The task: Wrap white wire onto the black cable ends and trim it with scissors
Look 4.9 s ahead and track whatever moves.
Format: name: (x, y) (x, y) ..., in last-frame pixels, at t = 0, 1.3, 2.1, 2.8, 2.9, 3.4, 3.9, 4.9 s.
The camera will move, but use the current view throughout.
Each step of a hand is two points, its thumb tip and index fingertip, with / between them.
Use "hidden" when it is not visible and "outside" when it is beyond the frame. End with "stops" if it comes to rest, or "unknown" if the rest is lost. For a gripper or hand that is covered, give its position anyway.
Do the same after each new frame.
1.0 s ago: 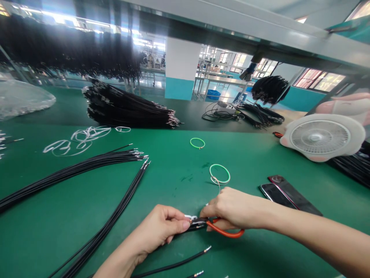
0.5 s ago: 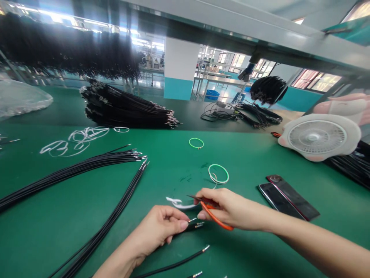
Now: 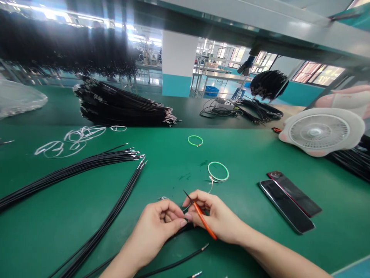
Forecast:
orange-handled scissors: (199, 213) (174, 204) (198, 198) (234, 204) stops
white wire strip: (185, 208) (198, 188) (181, 187) (173, 185) (166, 182) (172, 192) (183, 197) (181, 204)
black cable with metal tip: (183, 219) (179, 234) stops
black cable with metal tip: hidden hidden hidden hidden hidden (149, 178) (143, 183) (142, 201)
black cable with metal tip: hidden hidden hidden hidden hidden (157, 178) (145, 180) (142, 194)
left hand: (187, 218)/(184, 216) (171, 196)/(171, 203) unknown
right hand: (184, 215)/(185, 206) (212, 184)/(211, 193) (193, 212)/(183, 200) (188, 192)/(186, 195) (171, 187)/(173, 190) (176, 195)/(176, 199) (183, 199)/(187, 204) (182, 205)/(186, 211)

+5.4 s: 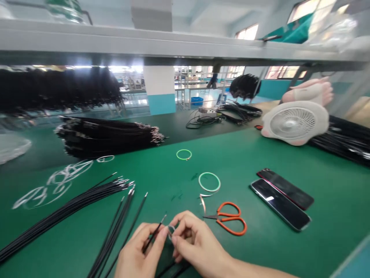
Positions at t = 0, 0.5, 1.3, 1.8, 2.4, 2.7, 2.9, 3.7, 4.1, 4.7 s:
white wire strip: (172, 232) (172, 238) (174, 245) (175, 244) (174, 248) (174, 252) (178, 254) (166, 252) (174, 241) (175, 251)
black cable with metal tip: (156, 231) (156, 237) (158, 241) (159, 242) (160, 242) (158, 242) (160, 243) (163, 236) (167, 240) (167, 249)
left hand: (167, 227)/(168, 231) (167, 228)/(169, 236) (171, 232)/(172, 237) (174, 235)/(175, 244) (173, 233)/(175, 243) (170, 232)/(171, 244) (173, 233)/(174, 237) (169, 232)/(171, 227) (170, 234)/(166, 227) (179, 244)/(181, 261)
right hand: (172, 235)/(177, 236) (169, 237)/(165, 238) (167, 247)/(173, 242) (168, 251)/(174, 231) (167, 253)/(170, 232) (170, 236)/(175, 241) (172, 236)/(179, 243) (172, 251)/(169, 260) (174, 234)/(177, 242) (179, 227)/(180, 234)

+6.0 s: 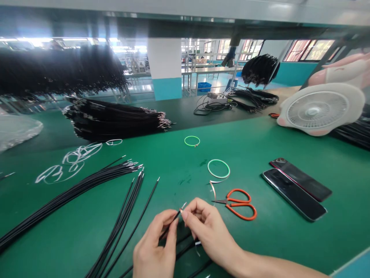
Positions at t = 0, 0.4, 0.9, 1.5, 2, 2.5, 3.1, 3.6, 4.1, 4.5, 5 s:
white wire strip: (196, 242) (197, 243) (197, 243) (196, 242) (200, 248) (183, 214) (184, 213) (184, 212) (192, 220) (195, 225) (195, 226)
left hand: (175, 218)/(174, 212) (177, 221)/(181, 212) (177, 221)/(183, 212) (179, 214)/(182, 205) (176, 216)/(175, 209) (176, 220)/(176, 214) (177, 222)/(182, 215) (178, 221)/(183, 210) (179, 209)/(178, 213) (176, 208)/(177, 212) (177, 208)/(178, 217)
right hand: (181, 209)/(187, 217) (182, 208)/(186, 216) (182, 208)/(187, 215) (180, 210)/(182, 217) (182, 213)/(187, 220) (184, 211)/(190, 220) (185, 211)/(191, 219) (184, 211)/(189, 218) (180, 214)/(180, 220) (181, 217)/(184, 225) (181, 217)/(184, 227)

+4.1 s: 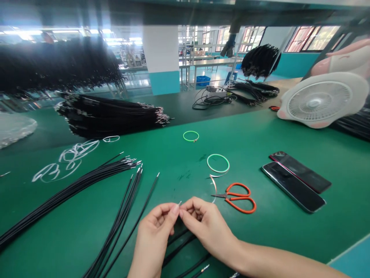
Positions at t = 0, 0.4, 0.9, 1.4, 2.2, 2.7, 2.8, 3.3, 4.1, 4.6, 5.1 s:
white wire strip: (191, 215) (194, 219) (194, 221) (192, 220) (195, 219) (193, 220) (193, 219) (193, 217) (178, 211) stops
left hand: (178, 205)/(178, 208) (175, 203)/(177, 208) (176, 204)/(178, 212) (178, 205)/(178, 207) (177, 206)/(178, 210) (174, 204)/(177, 203) (175, 204)/(176, 202) (175, 204)/(175, 201) (174, 204)/(176, 210) (177, 204)/(177, 221) (177, 206)/(178, 221)
right hand: (179, 209)/(179, 215) (180, 213)/(183, 220) (180, 213)/(184, 222) (179, 213)/(181, 220) (181, 213)/(184, 222) (180, 212)/(184, 222) (180, 211)/(184, 222) (181, 211)/(185, 220) (180, 209)/(181, 217) stops

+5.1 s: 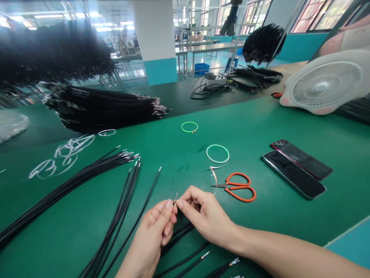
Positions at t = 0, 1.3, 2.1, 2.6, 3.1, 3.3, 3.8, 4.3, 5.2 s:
white wire strip: (177, 202) (190, 225) (191, 232) (190, 231) (188, 229) (187, 227) stops
left hand: (176, 197)/(177, 212) (171, 204)/(164, 196) (175, 209)/(178, 201) (175, 210)/(181, 198) (175, 208)/(179, 194) (174, 207)/(177, 195) (174, 208)/(176, 199) (174, 209)/(175, 200) (174, 196)/(173, 196)
right hand: (177, 200)/(180, 207) (186, 199)/(187, 205) (185, 204)/(190, 210) (187, 207)/(192, 211) (183, 203)/(189, 209) (182, 202)/(190, 210) (186, 205)/(192, 212) (186, 205)/(191, 212) (181, 202)/(184, 208)

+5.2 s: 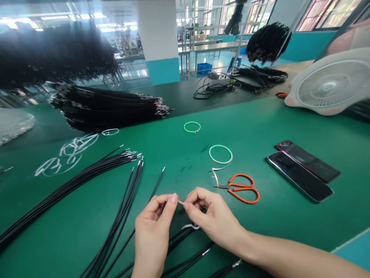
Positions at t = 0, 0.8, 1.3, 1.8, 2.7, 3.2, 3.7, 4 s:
white wire strip: (190, 226) (193, 225) (192, 231) (193, 231) (192, 231) (191, 230) (186, 229) (185, 233)
left hand: (176, 195)/(176, 196) (176, 200)/(175, 193) (178, 204)/(176, 197) (178, 204)/(180, 196) (179, 204)/(178, 197) (180, 205)/(181, 196) (180, 195)/(177, 196) (176, 194)/(175, 195)
right hand: (184, 202)/(187, 208) (183, 196)/(188, 206) (184, 198)/(191, 209) (185, 198)/(191, 208) (185, 197)/(192, 209) (185, 197)/(191, 210) (181, 199)/(183, 210) (180, 201)/(178, 210)

